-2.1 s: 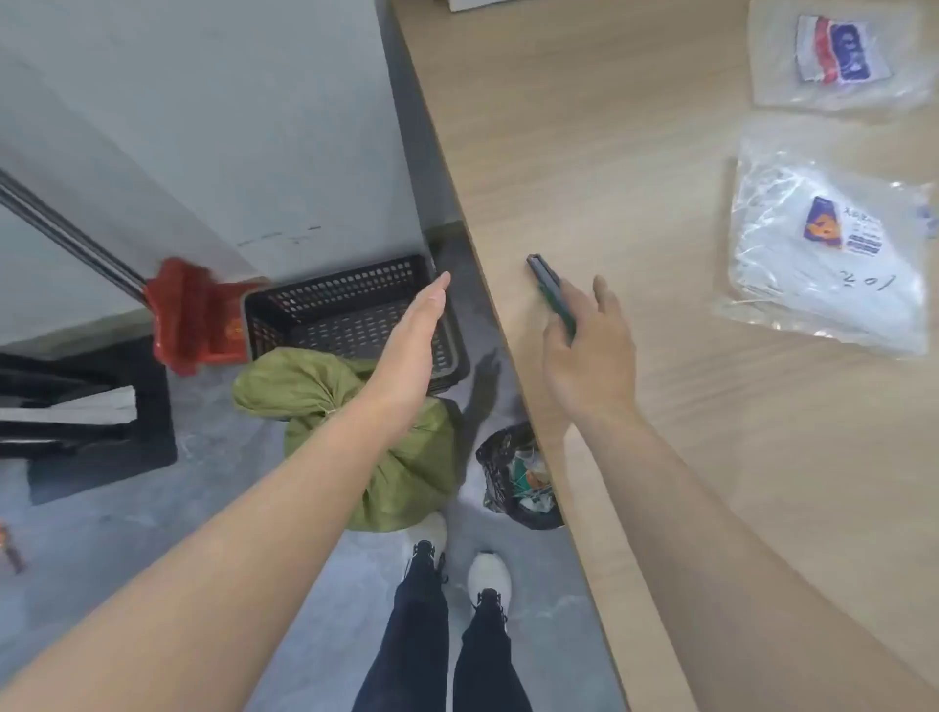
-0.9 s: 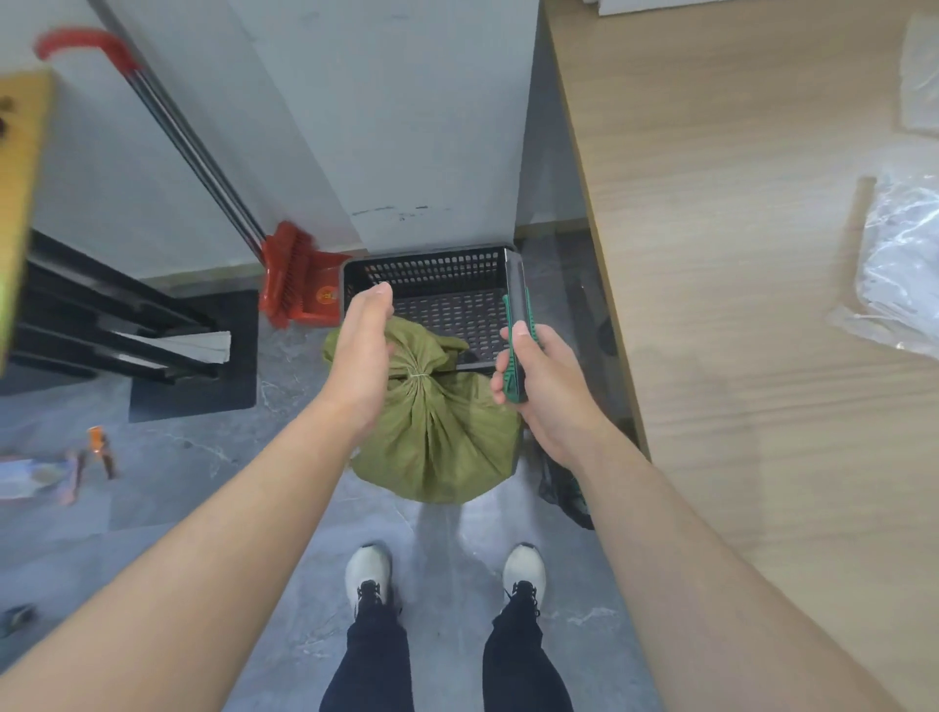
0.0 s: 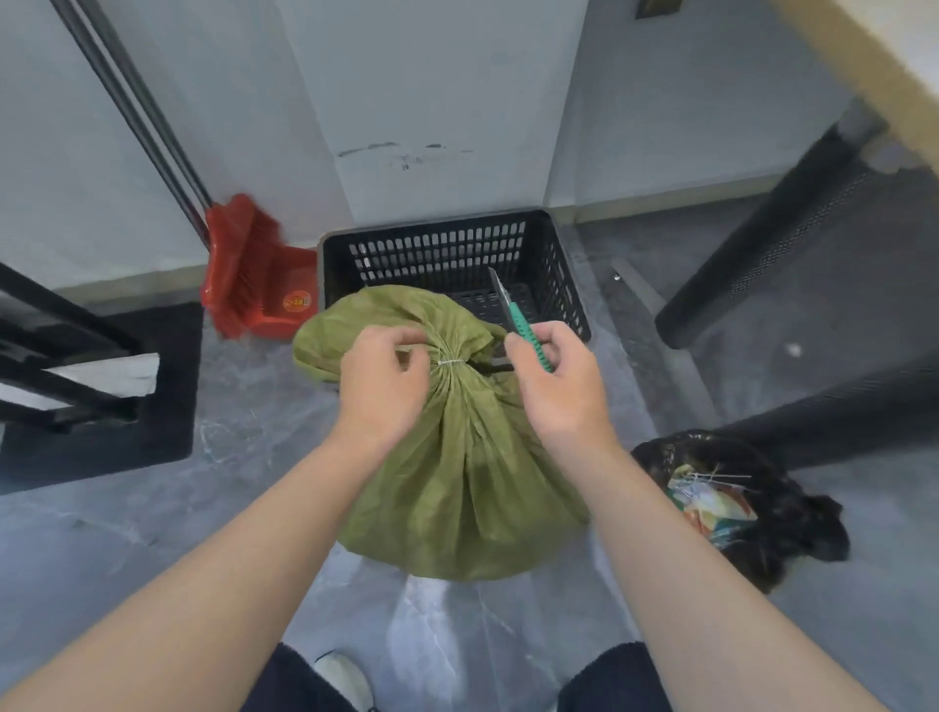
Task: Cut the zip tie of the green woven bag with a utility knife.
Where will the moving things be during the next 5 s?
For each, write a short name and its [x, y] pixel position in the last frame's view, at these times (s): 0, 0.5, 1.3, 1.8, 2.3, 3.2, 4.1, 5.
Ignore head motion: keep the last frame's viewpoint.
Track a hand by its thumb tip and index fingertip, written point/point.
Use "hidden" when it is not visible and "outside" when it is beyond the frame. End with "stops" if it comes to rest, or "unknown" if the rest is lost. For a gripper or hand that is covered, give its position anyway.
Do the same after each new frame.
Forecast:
green utility knife: [521, 323] [489, 471] [471, 496] [474, 487] [479, 481] [478, 477] [476, 451] [557, 505]
white zip tie: [449, 361] [450, 370] [453, 358] [455, 356] [461, 355] [462, 350] [447, 345] [507, 353]
left hand: [423, 346]/[429, 335] [447, 372]/[447, 374] [450, 356]/[452, 362] [457, 364]/[466, 339] [464, 360]/[463, 374] [464, 352]/[465, 354] [451, 346]/[455, 353] [511, 365]/[512, 359]
right hand: [514, 337]/[515, 348] [503, 374]/[499, 368] [496, 409]/[497, 381] [501, 400]/[506, 378] [493, 391]/[507, 373] [489, 384]/[504, 365] [537, 356]/[517, 378] [584, 396]/[608, 374]

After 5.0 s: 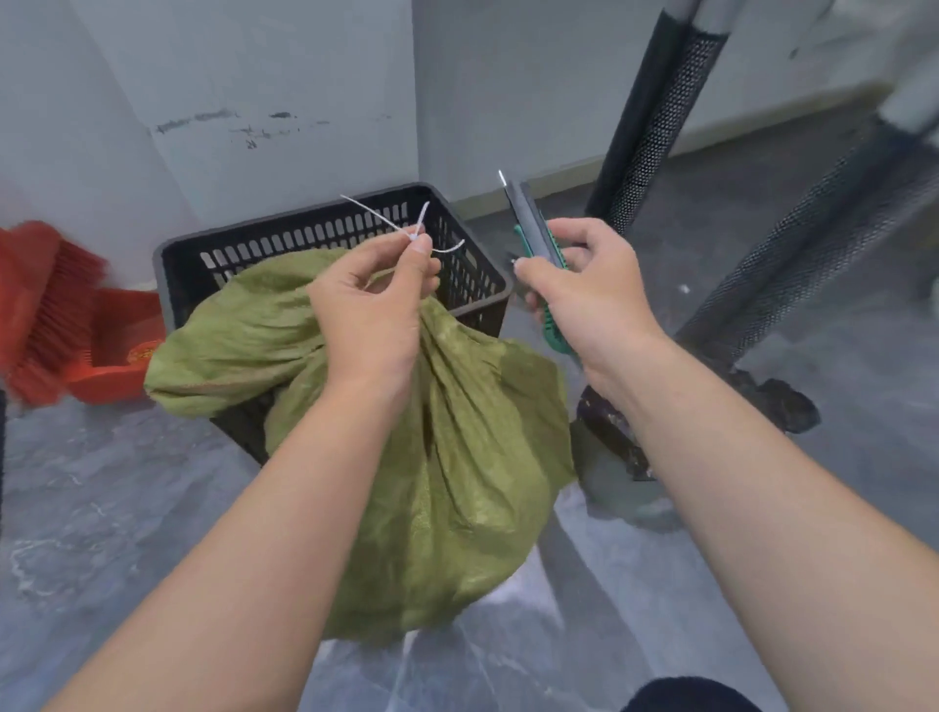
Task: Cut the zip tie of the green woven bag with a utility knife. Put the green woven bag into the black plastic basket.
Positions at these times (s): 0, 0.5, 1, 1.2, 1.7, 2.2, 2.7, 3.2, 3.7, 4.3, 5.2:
green utility knife: [538, 257] [653, 410] [658, 518] [652, 543] [616, 563] [595, 565] [601, 578] stops
green woven bag: [425, 448] [425, 448] [425, 448] [425, 448] [425, 448] [425, 448] [425, 448] [425, 448] [425, 448] [425, 448] [373, 430]
white zip tie: [412, 235] [581, 385] [601, 505] [588, 528] [571, 544] [562, 542] [571, 525] [656, 407] hidden hidden hidden
left hand: [422, 246]/[421, 242] [586, 395]/[586, 394] [602, 513]/[605, 511] [589, 536]/[590, 533] [573, 551]/[573, 548] [564, 550]/[564, 549] [581, 534]/[583, 531] [565, 470]/[586, 473] [553, 437]/[582, 430] [502, 376]/[519, 373] [293, 418]/[294, 415]
right hand: [521, 261]/[541, 228] [636, 409]/[649, 390] [643, 523]/[653, 505] [637, 546]/[647, 532] [612, 571]/[614, 558] [591, 571]/[595, 554] [591, 533]/[584, 521] [641, 456]/[639, 436] [701, 410]/[675, 430] [571, 406]/[565, 397] [494, 385]/[491, 396]

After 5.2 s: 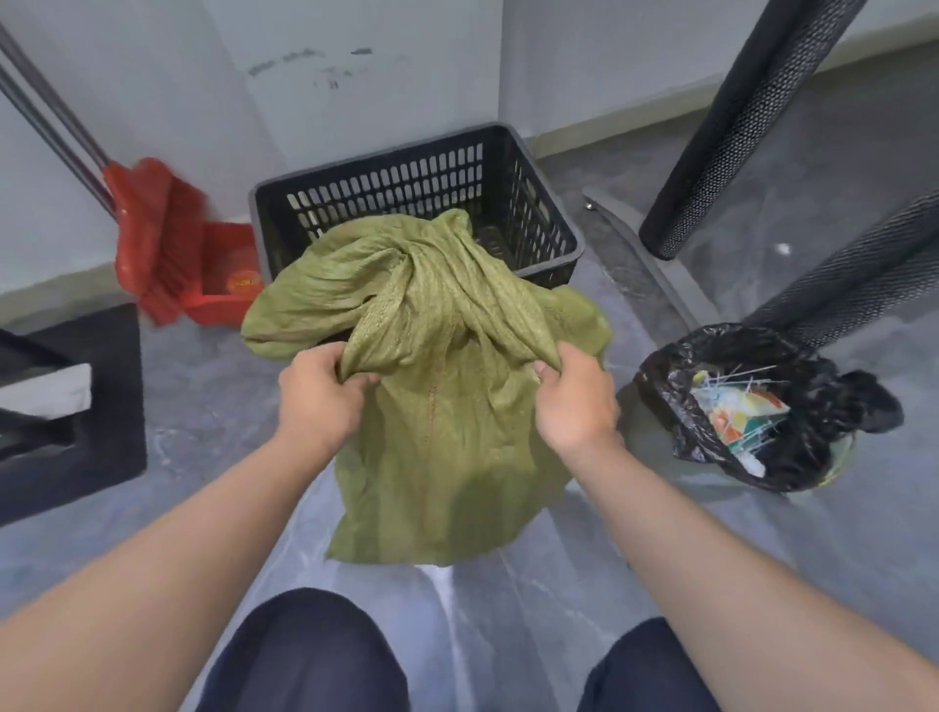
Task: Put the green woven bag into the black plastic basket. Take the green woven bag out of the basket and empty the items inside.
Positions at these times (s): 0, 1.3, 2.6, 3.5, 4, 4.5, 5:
green woven bag: [437, 385] [412, 182] [382, 150] [377, 210] [381, 149] [356, 3] outside
left hand: [371, 373]/[372, 371] [319, 88]/[327, 78] [326, 118]/[327, 130] [252, 260]/[260, 261] [257, 209]/[254, 195] outside outside
right hand: [553, 361]/[549, 373] outside/[427, 2] [421, 83]/[421, 83] [469, 187]/[472, 194] [472, 106]/[472, 115] outside outside

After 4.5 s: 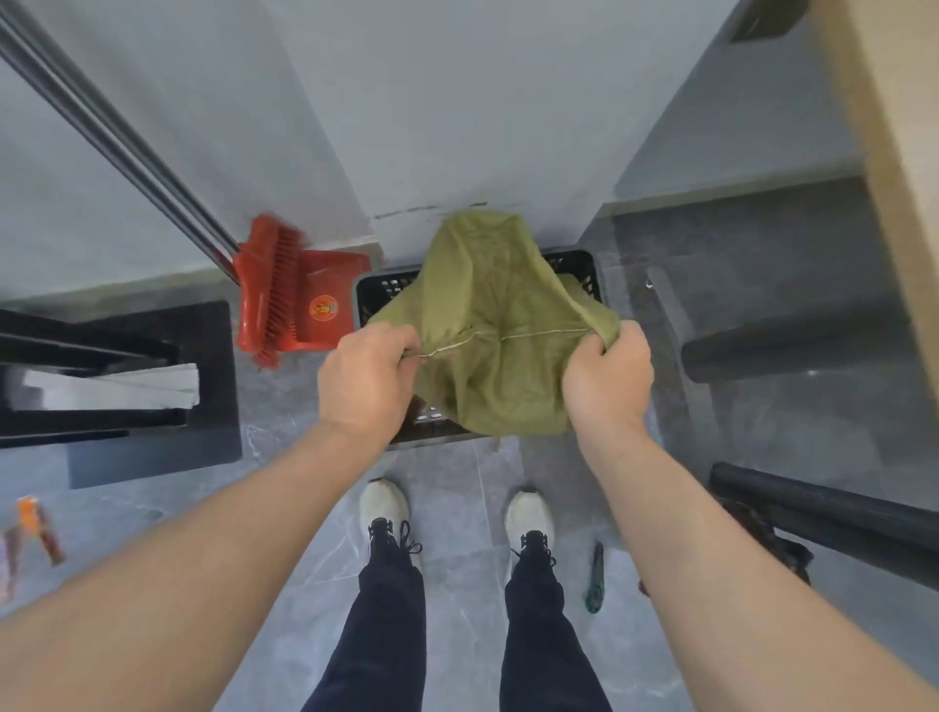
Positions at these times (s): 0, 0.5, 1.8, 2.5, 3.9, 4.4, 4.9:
left hand: [413, 359]/[419, 363] [409, 327]/[413, 333] unknown
right hand: [613, 343]/[601, 339] [673, 320]/[654, 328] unknown

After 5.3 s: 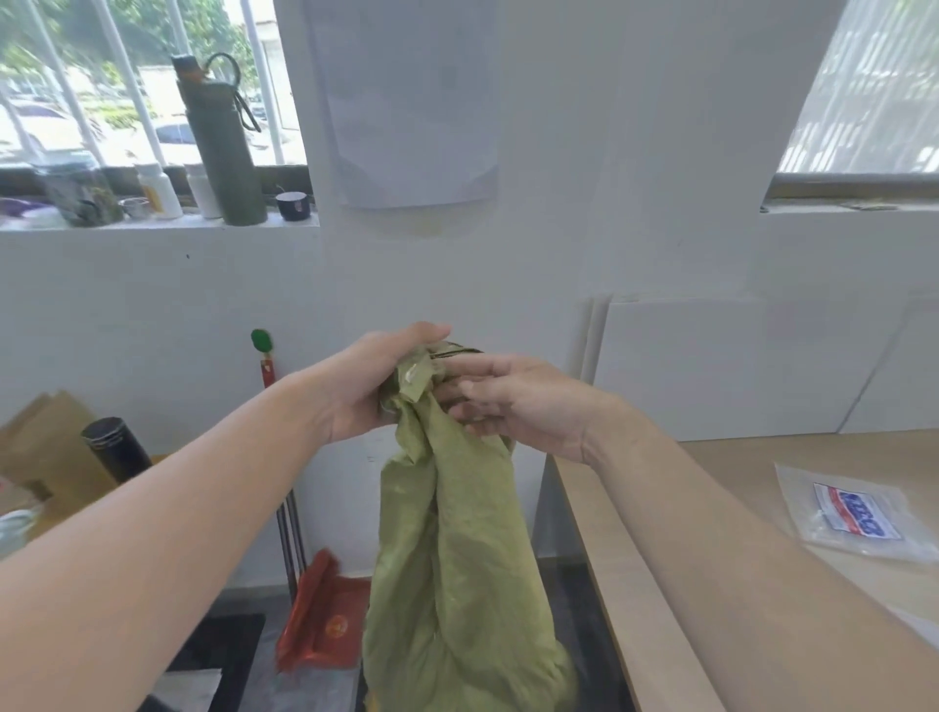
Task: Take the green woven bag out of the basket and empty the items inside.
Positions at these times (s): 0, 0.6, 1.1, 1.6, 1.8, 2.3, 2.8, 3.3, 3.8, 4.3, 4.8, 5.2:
green woven bag: [458, 543] [332, 585] [335, 654] [420, 671] [459, 672] [436, 694] [454, 711] [522, 687] [523, 703] [513, 699] [520, 677] [513, 690]
left hand: [452, 344]/[453, 374] [225, 428]/[286, 419] [241, 426]/[287, 430] [338, 410]/[338, 441] [365, 413]/[359, 462] [434, 424]/[412, 453] [433, 494]/[381, 444] [478, 450]/[456, 467] [481, 552]/[458, 429] [440, 471]/[425, 487] [434, 487]/[423, 478] [492, 590]/[471, 447]
right hand: [459, 394]/[427, 377] [371, 497]/[391, 372] [400, 383]/[467, 423] [466, 348]/[532, 425] [488, 363]/[487, 344] [483, 423]/[475, 429] [444, 396]/[476, 492] [496, 429]/[537, 430] [521, 399]/[533, 470] [496, 414]/[527, 451] [497, 415]/[540, 425] [485, 414]/[506, 449]

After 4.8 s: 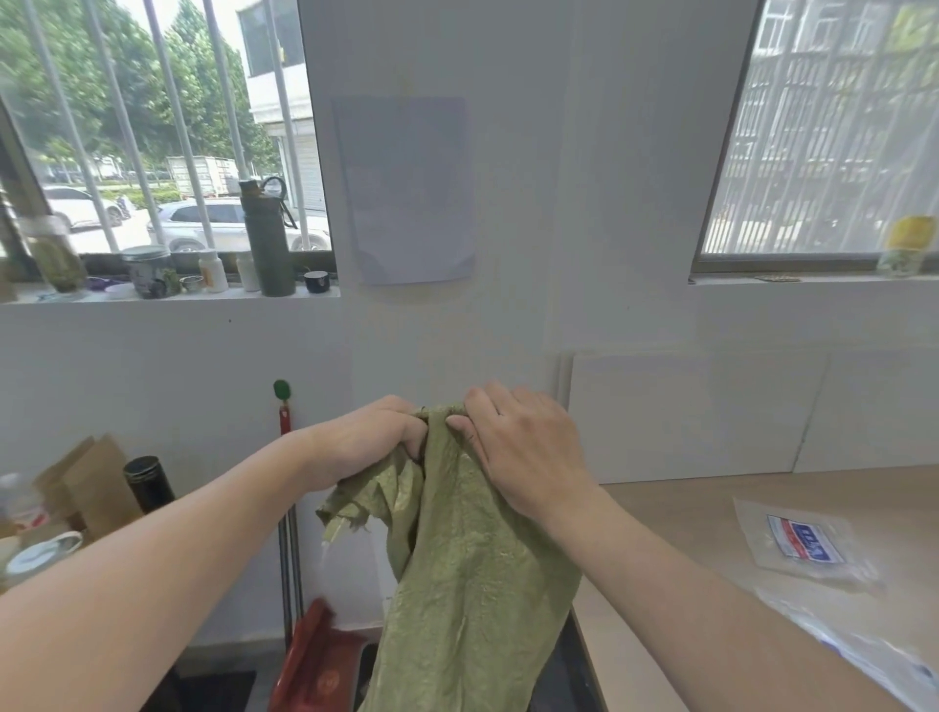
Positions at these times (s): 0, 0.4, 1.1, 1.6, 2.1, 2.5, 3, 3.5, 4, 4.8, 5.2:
green woven bag: [469, 565] [467, 580] [456, 572] [474, 571] [457, 571] [455, 565] [467, 574] [457, 567] [450, 557] [425, 546] [435, 560]
left hand: [420, 453]/[413, 444] [454, 514]/[444, 434] [432, 452]/[438, 466] [462, 493]/[438, 445] [450, 466]/[429, 450] [467, 462]/[452, 465] [481, 478]/[452, 424] [459, 452]/[434, 462] [491, 459]/[459, 459] [439, 438]/[422, 448] [473, 468]/[459, 464]
right hand: [457, 408]/[486, 419] [451, 409]/[468, 439] [477, 482]/[481, 421] [497, 448]/[491, 451] [472, 462]/[481, 441] [522, 442]/[504, 422] [515, 446]/[509, 455] [492, 467]/[487, 420] [508, 452]/[509, 438] [484, 465]/[483, 404] [524, 414]/[509, 415]

